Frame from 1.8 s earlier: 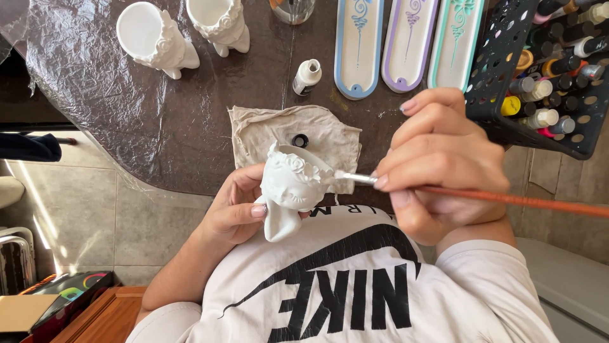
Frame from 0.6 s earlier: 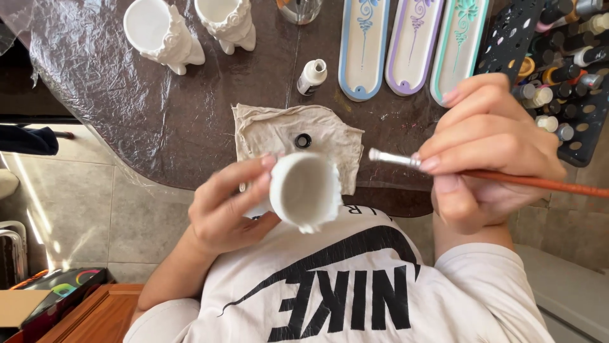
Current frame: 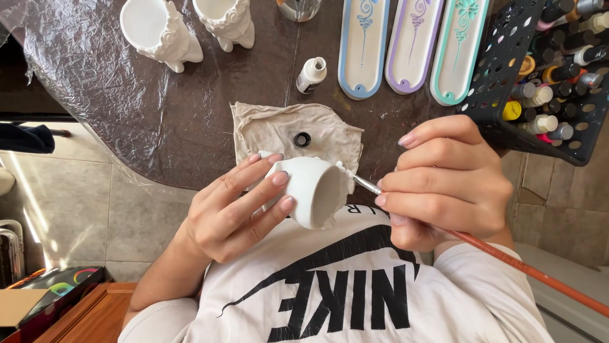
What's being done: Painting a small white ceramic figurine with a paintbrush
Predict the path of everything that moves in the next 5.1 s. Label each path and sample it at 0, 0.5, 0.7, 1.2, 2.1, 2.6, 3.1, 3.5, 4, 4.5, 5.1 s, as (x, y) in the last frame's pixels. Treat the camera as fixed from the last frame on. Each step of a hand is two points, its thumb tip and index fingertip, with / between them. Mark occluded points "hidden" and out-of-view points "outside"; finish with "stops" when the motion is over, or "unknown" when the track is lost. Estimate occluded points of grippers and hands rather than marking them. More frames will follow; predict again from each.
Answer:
white ceramic figurine pot: (306, 191) (306, 189) (304, 185) (304, 182) (296, 170) (286, 164) (288, 166) (284, 164) stops
orange-handled paintbrush: (481, 245) (460, 262) (460, 251) (450, 257) (455, 193) (412, 260) (416, 257) (408, 250) (447, 190) (422, 190) (392, 245)
left hand: (282, 200)/(291, 198) (285, 198)/(290, 198) (287, 197)/(290, 195) (291, 197)/(290, 193) (286, 181)/(286, 180) (271, 179)/(273, 174) (277, 177)/(274, 178) (274, 182)/(277, 182) (273, 180)/(279, 181) (274, 182)/(280, 181) (275, 185)/(280, 184)
right hand: (399, 211)/(381, 199) (381, 229)/(366, 201) (385, 209)/(366, 195) (372, 210)/(363, 198) (357, 169)/(359, 171) (350, 235)/(351, 199) (351, 231)/(348, 198) (346, 213)/(343, 191) (366, 170)/(352, 182) (337, 162)/(346, 163) (332, 206)/(330, 185)

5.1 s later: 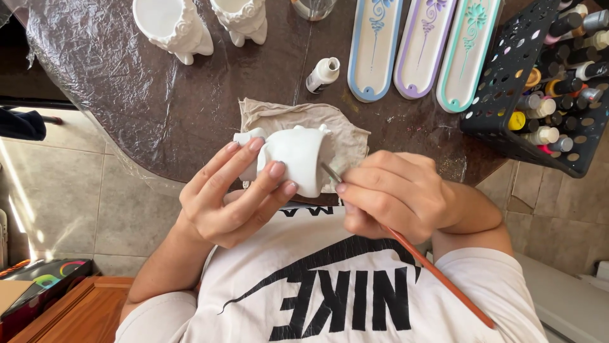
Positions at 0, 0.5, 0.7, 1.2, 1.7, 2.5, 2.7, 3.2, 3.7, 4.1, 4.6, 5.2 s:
orange-handled paintbrush: (407, 247) (418, 216) (427, 205) (451, 180) (438, 193) (398, 232) (395, 230) (424, 227) (427, 203) (408, 240) (392, 233) (436, 186)
left hand: (288, 183)/(294, 182) (291, 179)/(297, 178) (292, 178)/(295, 176) (288, 169)/(287, 167) (293, 171)/(293, 170) (277, 170)/(285, 164) (283, 167)/(289, 164) (280, 167)/(288, 161) (281, 166)/(288, 162) (275, 171)/(285, 160) (285, 168)/(293, 162) (281, 181)/(276, 158)
right hand: (348, 207)/(345, 185) (350, 184)/(347, 185) (354, 178)/(350, 181) (363, 157)/(362, 161) (359, 155)/(350, 158) (349, 200)/(345, 174) (350, 194)/(344, 171) (358, 184)/(352, 177) (356, 159)/(352, 152) (350, 224)/(342, 188) (350, 204)/(343, 179) (373, 150)/(359, 155)

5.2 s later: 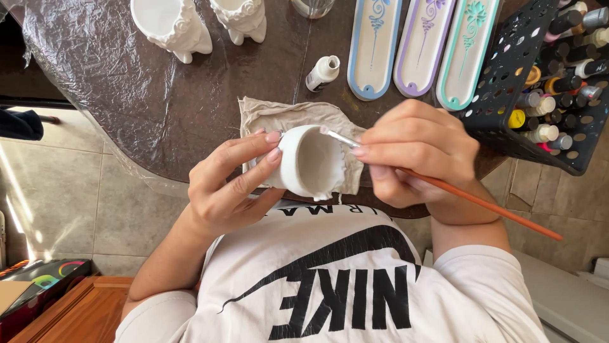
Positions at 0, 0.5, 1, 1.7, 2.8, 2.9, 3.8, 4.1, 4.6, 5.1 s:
white ceramic figurine pot: (304, 161) (305, 162) (307, 174) (303, 176) (308, 176) (308, 177) (263, 125) (259, 118) (269, 116) (319, 156)
orange-handled paintbrush: (438, 183) (449, 183) (413, 80) (466, 136) (474, 187) (447, 187) (480, 126) (365, 141) (377, 140) (424, 159)
left hand: (282, 178)/(277, 156) (279, 176)/(277, 158) (282, 177)/(279, 165) (278, 178)/(275, 168) (281, 184)/(282, 168) (285, 187)/(282, 168) (266, 150)/(222, 124) (272, 156)/(239, 108) (272, 151)/(257, 111) (310, 168)/(313, 161)
right hand: (374, 147)/(360, 152) (378, 145)/(364, 152) (374, 108)/(364, 115) (416, 130)/(401, 145) (400, 160)/(382, 160) (379, 163)/(362, 165) (428, 109)/(405, 122) (327, 136)/(327, 139) (336, 139)/(335, 141) (404, 158)/(402, 155)

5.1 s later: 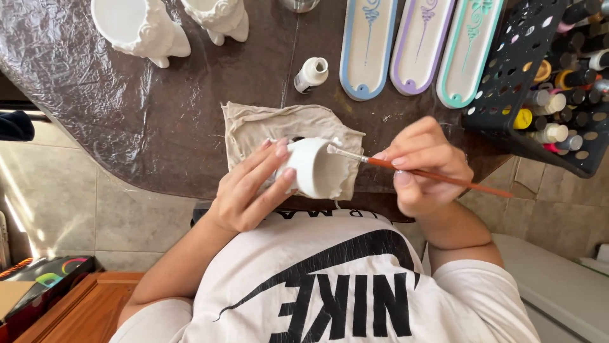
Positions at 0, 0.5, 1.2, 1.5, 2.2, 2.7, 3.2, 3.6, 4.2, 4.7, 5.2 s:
white ceramic figurine pot: (306, 168) (302, 165) (303, 165) (305, 164) (307, 166) (307, 166) (308, 165) (316, 170) (323, 211) stops
orange-handled paintbrush: (419, 172) (402, 174) (402, 167) (403, 170) (405, 172) (406, 176) (422, 171) (483, 163) (524, 241) (522, 252) (520, 260)
left hand: (297, 181)/(299, 174) (290, 184)/(296, 175) (292, 182)/(296, 172) (292, 180)/(296, 173) (295, 180)/(296, 174) (295, 181)/(296, 175) (294, 179)/(297, 173) (306, 185)/(303, 184) (310, 234)/(320, 238) stops
right hand: (397, 171)/(395, 166) (382, 175)/(377, 171) (384, 171)/(378, 167) (383, 175)/(378, 173) (382, 171)/(377, 169) (385, 171)/(380, 167) (393, 165)/(388, 162) (455, 157)/(455, 158) (462, 229)/(465, 224) (472, 241)/(480, 232) (464, 247)/(471, 236)

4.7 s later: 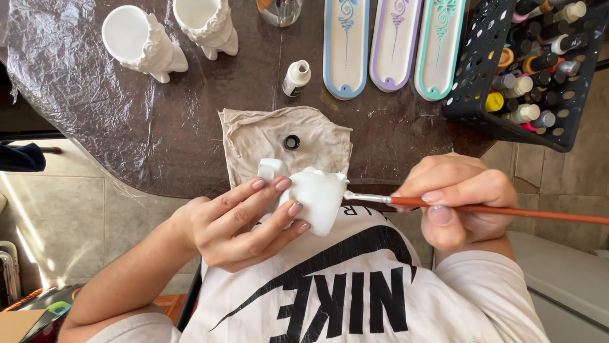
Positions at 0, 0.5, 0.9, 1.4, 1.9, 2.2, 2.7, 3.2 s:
white ceramic figurine pot: (308, 197) (310, 195) (310, 193) (311, 191) (310, 190) (308, 186) (307, 185) (305, 182)
orange-handled paintbrush: (481, 209) (480, 216) (477, 241) (468, 260) (461, 275) (444, 278) (443, 277) (432, 280)
left hand: (296, 221)/(304, 220) (295, 217)/(305, 219) (295, 215)/(308, 215) (294, 212)/(307, 212) (294, 211)/(307, 211) (295, 208)/(307, 206) (297, 207)/(307, 205) (298, 205)/(304, 199)
right hand: (438, 205)/(445, 197) (432, 212)/(438, 202) (426, 229)/(430, 224) (413, 241)/(419, 235) (407, 270)/(407, 243) (405, 275)/(407, 252) (405, 267)/(406, 246) (386, 275)/(393, 249)

